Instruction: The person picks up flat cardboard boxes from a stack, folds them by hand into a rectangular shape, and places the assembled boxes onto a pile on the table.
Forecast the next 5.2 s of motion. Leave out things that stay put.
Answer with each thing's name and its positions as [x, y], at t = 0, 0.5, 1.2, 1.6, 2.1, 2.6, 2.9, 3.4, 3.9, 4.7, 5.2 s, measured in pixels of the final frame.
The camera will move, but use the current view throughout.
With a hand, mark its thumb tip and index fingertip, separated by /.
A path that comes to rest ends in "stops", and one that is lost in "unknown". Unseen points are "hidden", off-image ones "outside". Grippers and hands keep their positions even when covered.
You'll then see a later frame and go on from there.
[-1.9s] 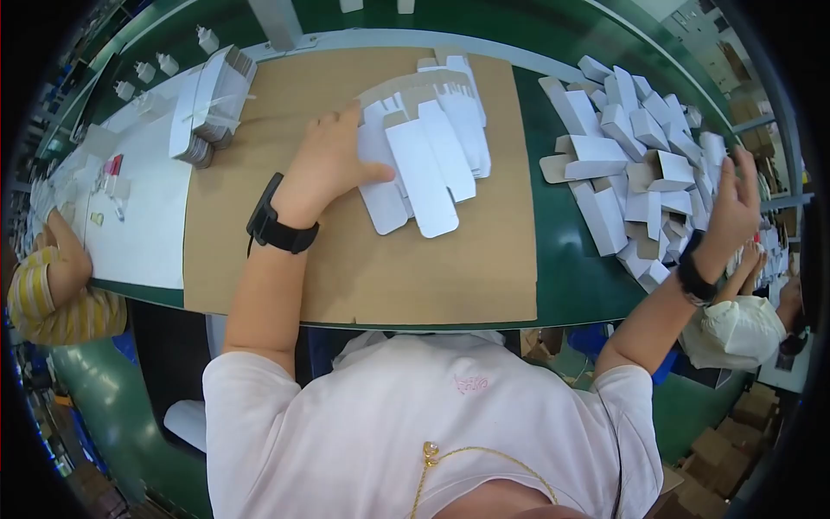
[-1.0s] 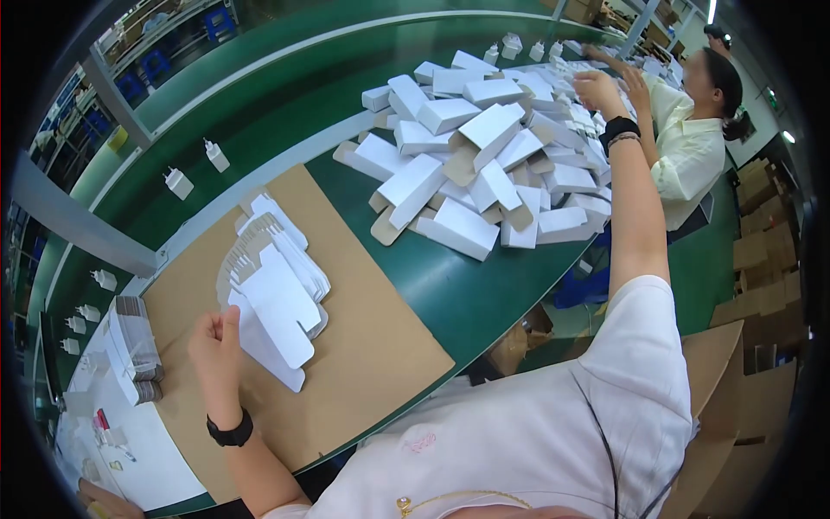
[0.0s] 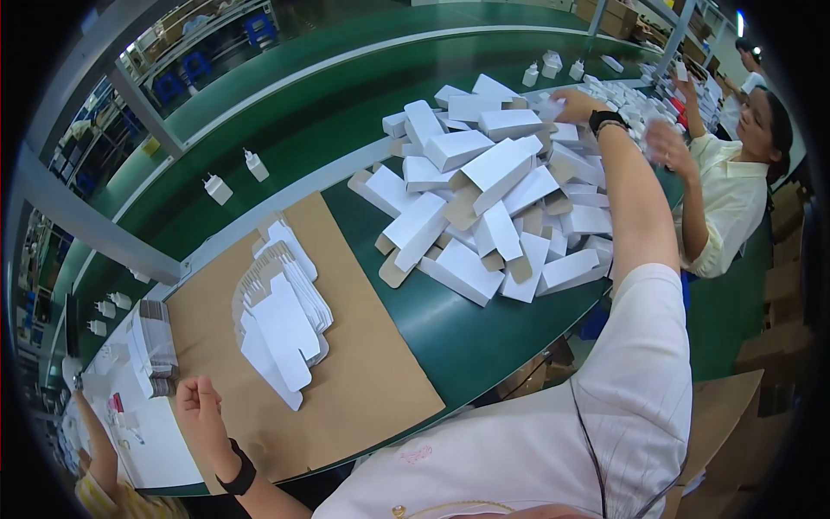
white cardboard box: [550, 109] [339, 261] [222, 318] [229, 322] [229, 323] [226, 318] [489, 86] hidden hidden hidden hidden
white cardboard box: [287, 326] [287, 326] [287, 326] [287, 326] [287, 326] [287, 326] [287, 326] [277, 301] [253, 306] [257, 300] [283, 258]
left hand: [203, 374]/[208, 384] [410, 374]/[320, 253] [254, 322]/[176, 293] [264, 325]/[200, 291] [260, 336]/[201, 300] [258, 333]/[185, 292] [259, 348]/[222, 315] [284, 322]/[254, 288] [263, 302]/[217, 266] [267, 319]/[219, 268] [265, 325]/[232, 272]
right hand: [561, 121]/[552, 97] [322, 306]/[320, 213] [223, 302]/[215, 269] [228, 314]/[223, 291] [234, 293]/[216, 286] [242, 318]/[217, 291] [475, 70]/[474, 30] [277, 294]/[262, 262] [237, 298]/[246, 273] [255, 273]/[237, 257] [303, 212]/[284, 183]

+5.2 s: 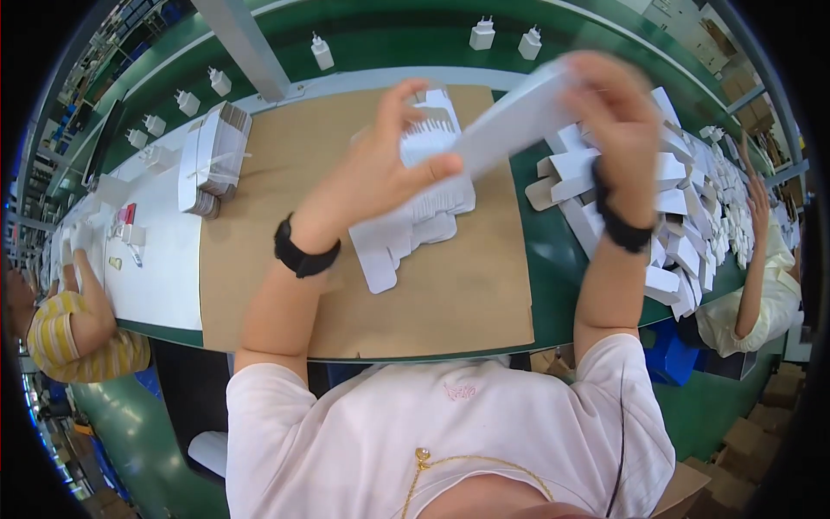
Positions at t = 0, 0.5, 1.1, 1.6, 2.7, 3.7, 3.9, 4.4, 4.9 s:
white cardboard box: hidden [381, 226] [432, 178] [443, 202] [455, 149] [445, 174] [441, 173] hidden hidden
left hand: [456, 168]/[429, 98] [365, 222]/[348, 156] [417, 101]/[402, 73] [427, 115]/[413, 80] [497, 161]/[435, 76] [475, 171]/[437, 88] [470, 151]/[426, 86] [383, 224]/[356, 160] [380, 210]/[357, 182]
right hand: [571, 97]/[574, 64] [473, 139]/[470, 113] [430, 166]/[428, 110] [430, 178]/[440, 141] [469, 137]/[488, 117] [496, 124]/[474, 104] [486, 134]/[465, 113] [636, 82]/[640, 65] [426, 181]/[411, 147]

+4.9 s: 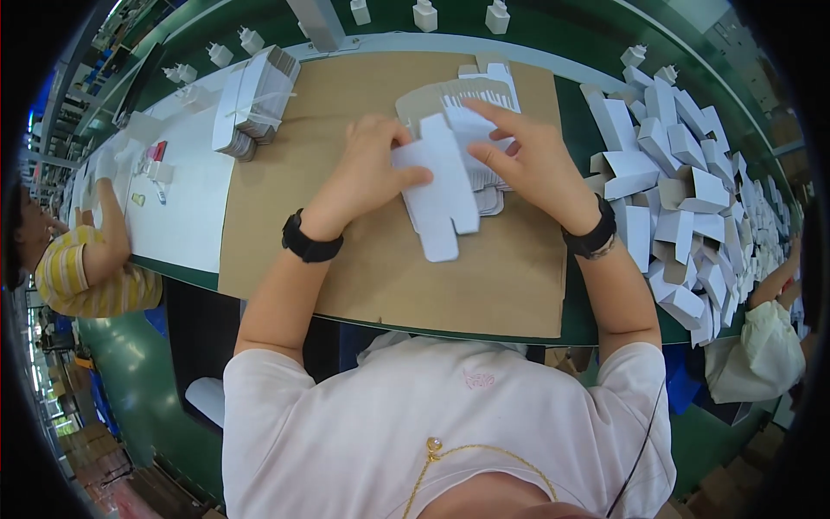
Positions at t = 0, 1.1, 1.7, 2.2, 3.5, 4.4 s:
white cardboard box: [436, 182] [477, 149] [478, 162] [471, 161] hidden hidden
white cardboard box: hidden hidden hidden hidden [503, 129] [518, 143]
left hand: [422, 174]/[402, 142] [505, 136]/[471, 67] [506, 141]/[471, 71] [499, 135]/[463, 68] [495, 96]/[484, 96] [536, 137]/[507, 70]
right hand: [476, 151]/[466, 114] [525, 114]/[514, 77] [529, 119]/[505, 99] [540, 129]/[521, 95] [517, 106]/[514, 70] [557, 96]/[539, 90]

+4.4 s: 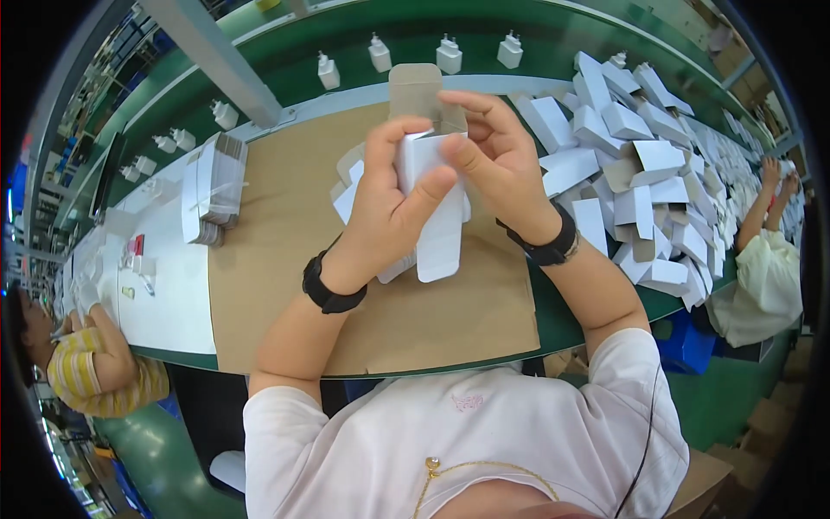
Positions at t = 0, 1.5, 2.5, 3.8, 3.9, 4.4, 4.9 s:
white cardboard box: hidden [390, 234] [394, 226] [409, 207] [406, 207] [399, 210] [403, 214]
left hand: [450, 177]/[409, 121] [360, 210]/[340, 173] [385, 148]/[348, 143] [420, 179]/[386, 129] [427, 187]/[382, 125] [433, 196]/[379, 124] [436, 201]/[385, 128]
right hand: [456, 134]/[441, 131] [449, 148]/[437, 116] [418, 184]/[407, 158] [447, 154]/[427, 128] [444, 160]/[420, 131] [441, 169]/[415, 145] [442, 188]/[416, 152]

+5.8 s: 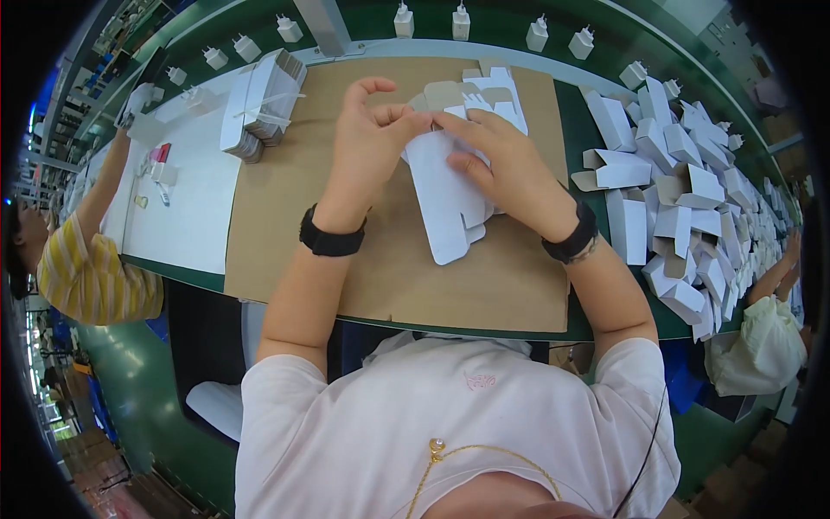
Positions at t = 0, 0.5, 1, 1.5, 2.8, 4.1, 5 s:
white cardboard box: [445, 182] [458, 170] [445, 199] [444, 198] hidden hidden hidden
left hand: [430, 120]/[401, 89] [489, 199]/[453, 115] [452, 170]/[433, 124] [460, 184]/[422, 110] [431, 182]/[401, 122] [446, 165]/[418, 112] [444, 167]/[414, 111]
right hand: [459, 151]/[444, 112] [479, 168]/[496, 144] [470, 144]/[455, 148] [469, 144]/[449, 125] [689, 118]/[697, 90] [463, 144]/[448, 133] [493, 153]/[479, 131]

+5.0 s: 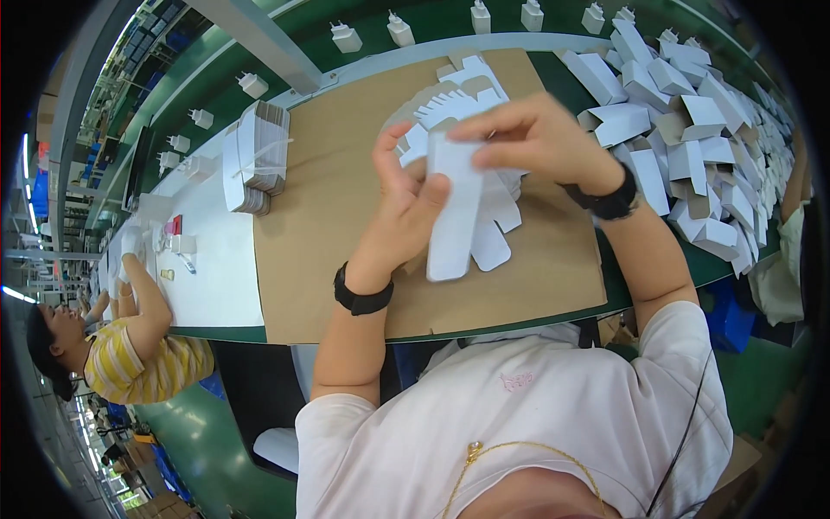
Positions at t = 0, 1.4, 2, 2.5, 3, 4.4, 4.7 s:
white cardboard box: hidden [432, 173] [442, 204] [444, 206] [501, 99] hidden hidden
white cardboard box: hidden hidden hidden hidden [441, 195] [442, 179] [458, 168]
left hand: [445, 174]/[401, 126] [438, 173]/[422, 162] [427, 168]/[410, 146] [454, 181]/[413, 134] [436, 178]/[395, 138] [452, 171]/[438, 183] [486, 197]/[438, 149]
right hand: [488, 147]/[468, 129] [446, 165]/[445, 139] [447, 155]/[435, 159] [467, 146]/[442, 135] [532, 109]/[507, 79] [470, 144]/[457, 117] [472, 177]/[481, 146]

